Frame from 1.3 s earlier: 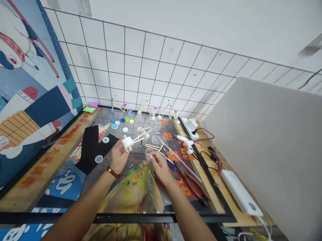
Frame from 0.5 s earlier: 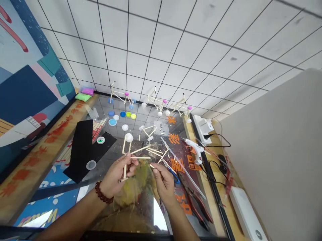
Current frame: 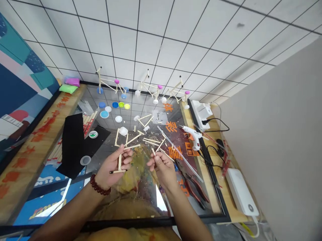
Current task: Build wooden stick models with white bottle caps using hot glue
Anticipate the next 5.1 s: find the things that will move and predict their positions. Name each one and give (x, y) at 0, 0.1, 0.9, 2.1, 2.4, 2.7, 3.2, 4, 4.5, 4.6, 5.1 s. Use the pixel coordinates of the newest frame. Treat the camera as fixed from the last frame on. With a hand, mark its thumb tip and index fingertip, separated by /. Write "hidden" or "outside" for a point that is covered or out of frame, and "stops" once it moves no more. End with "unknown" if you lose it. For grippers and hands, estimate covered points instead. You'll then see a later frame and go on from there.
wooden stick frame with white bottle caps: (124, 145) (124, 144) (122, 144) (129, 149) (129, 150) (125, 149) (124, 148) (123, 151) (123, 148) (123, 148) (128, 155)
short wooden stick: (153, 153) (154, 154) (156, 158) (144, 171) (143, 171) (144, 166) (142, 168) (140, 167) (141, 164) (141, 164) (143, 174)
left hand: (126, 145)/(127, 152) (126, 145)/(128, 151) (133, 153)/(133, 148) (138, 165)/(136, 153) (135, 165)/(135, 153) (135, 163)/(133, 151) (137, 162)/(132, 149) (136, 164)/(134, 159) (138, 165)/(133, 152) (137, 164)/(133, 151) (137, 170)/(136, 162)
right hand: (155, 156)/(151, 155) (155, 156)/(152, 156) (150, 162)/(150, 161) (142, 170)/(136, 162) (141, 171)/(136, 163) (143, 167)/(139, 162) (141, 171)/(138, 162) (142, 171)/(138, 171) (143, 168)/(139, 173) (143, 168)/(139, 171) (144, 176)/(141, 182)

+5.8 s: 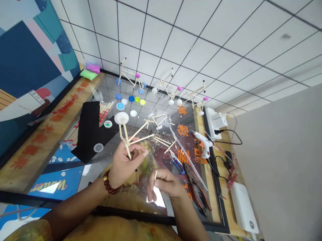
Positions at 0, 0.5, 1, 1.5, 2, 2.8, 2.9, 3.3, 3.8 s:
wooden stick frame with white bottle caps: (128, 136) (141, 142) (144, 151) (136, 143) (140, 146) (143, 143) (144, 144) (145, 149) (145, 150)
short wooden stick: (155, 175) (155, 170) (157, 176) (158, 179) (157, 167) (173, 157) (175, 156) (165, 150) (164, 148)
left hand: (146, 152)/(143, 150) (152, 165)/(150, 157) (154, 171)/(153, 158) (150, 164)/(147, 151) (153, 163)/(150, 154) (146, 151)/(151, 151) (148, 153)/(151, 151) (150, 158)/(150, 156) (148, 159)/(150, 156)
right hand: (154, 185)/(150, 193) (154, 175)/(148, 179) (158, 183)/(157, 194) (155, 180)/(149, 182) (157, 170)/(150, 172) (171, 158)/(167, 157) (171, 157)/(169, 155) (168, 155)/(165, 154) (163, 155)/(161, 154)

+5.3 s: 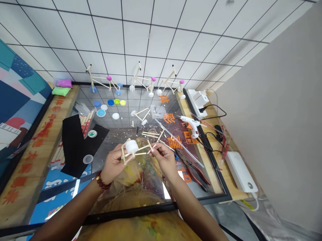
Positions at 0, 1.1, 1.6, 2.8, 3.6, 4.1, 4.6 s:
wooden stick frame with white bottle caps: (131, 151) (136, 161) (134, 160) (127, 146) (135, 155) (134, 155) (137, 175)
short wooden stick: (150, 146) (154, 150) (153, 148) (148, 153) (156, 158) (158, 162) (158, 159)
left hand: (135, 156)/(135, 156) (133, 161)/(135, 164) (133, 160)/(134, 163) (129, 155)/(131, 156) (138, 162)/(138, 159) (130, 159)/(131, 160) (126, 166)/(132, 170)
right hand: (150, 149)/(150, 148) (155, 149)/(152, 149) (157, 148)/(151, 149) (149, 155)/(149, 151) (154, 154)/(150, 152) (151, 158)/(146, 157) (151, 156)/(146, 157)

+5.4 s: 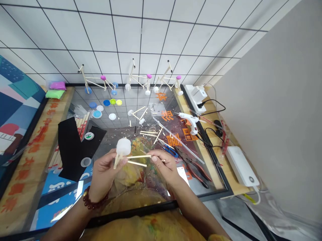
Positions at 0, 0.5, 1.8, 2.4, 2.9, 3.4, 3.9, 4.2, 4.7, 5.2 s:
wooden stick frame with white bottle caps: (124, 155) (126, 158) (121, 156) (133, 177) (131, 179) (130, 179) (125, 139) (130, 142) (127, 140) (124, 140)
short wooden stick: (163, 160) (163, 162) hidden hidden hidden (155, 156) (151, 155) (153, 152) (154, 153) (149, 159)
left hand: (126, 160)/(126, 161) (132, 163)/(130, 165) (123, 161)/(123, 160) (123, 168)/(130, 170) (119, 172)/(131, 179) (119, 175)/(130, 179) (122, 147)/(124, 150) (122, 147)/(124, 142) (116, 146)/(117, 143) (141, 155)/(143, 156)
right hand: (151, 158)/(146, 157) (155, 157)/(149, 159) (161, 149)/(157, 158) (149, 156)/(144, 155) (148, 159)/(145, 162) (150, 155)/(147, 160) (146, 155)/(145, 152) (151, 152)/(148, 152) (148, 154)/(145, 151) (150, 157)/(142, 152)

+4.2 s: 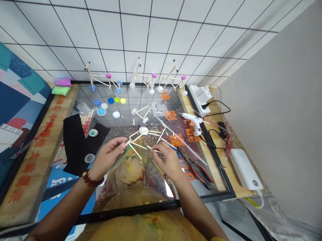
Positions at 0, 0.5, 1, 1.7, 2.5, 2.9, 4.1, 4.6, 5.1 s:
short wooden stick: (156, 151) (157, 152) (153, 158) (177, 137) (161, 150) (161, 149) (161, 151) (161, 150) (160, 149)
left hand: (125, 144)/(127, 140) (120, 144)/(120, 141) (145, 153)/(147, 154) (143, 146)/(147, 147) (149, 153)/(152, 153) (149, 152)/(151, 154) (154, 155)/(152, 163) (157, 154)/(152, 163) (155, 151)/(151, 160)
right hand: (154, 151)/(151, 151) (151, 152)/(149, 149) (154, 155)/(145, 150) (166, 137)/(163, 138) (151, 149)/(150, 151) (151, 149)/(149, 149) (153, 153)/(150, 156) (152, 153)/(153, 156) (152, 150)/(152, 153)

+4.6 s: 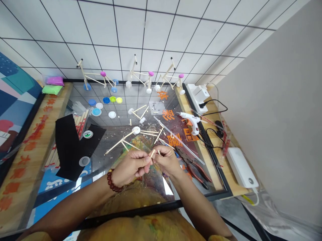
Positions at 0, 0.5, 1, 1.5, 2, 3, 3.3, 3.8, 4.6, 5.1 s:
short wooden stick: (152, 154) (150, 150) (149, 151) (151, 152) (150, 150) (150, 148) (152, 150) (152, 150) (151, 149) (150, 148)
left hand: (155, 157)/(149, 165) (152, 153)/(149, 162) (150, 152)/(147, 163) (152, 154)/(147, 164) (153, 152)/(148, 163) (150, 150)/(148, 160) (152, 153)/(149, 163) stops
right hand: (149, 155)/(151, 158) (149, 151)/(150, 155) (150, 152)/(144, 151) (150, 152)/(144, 156) (149, 151)/(144, 153) (150, 150)/(149, 150) (150, 152)/(149, 158) (150, 153)/(150, 157) (151, 151)/(151, 156) (152, 151)/(152, 152)

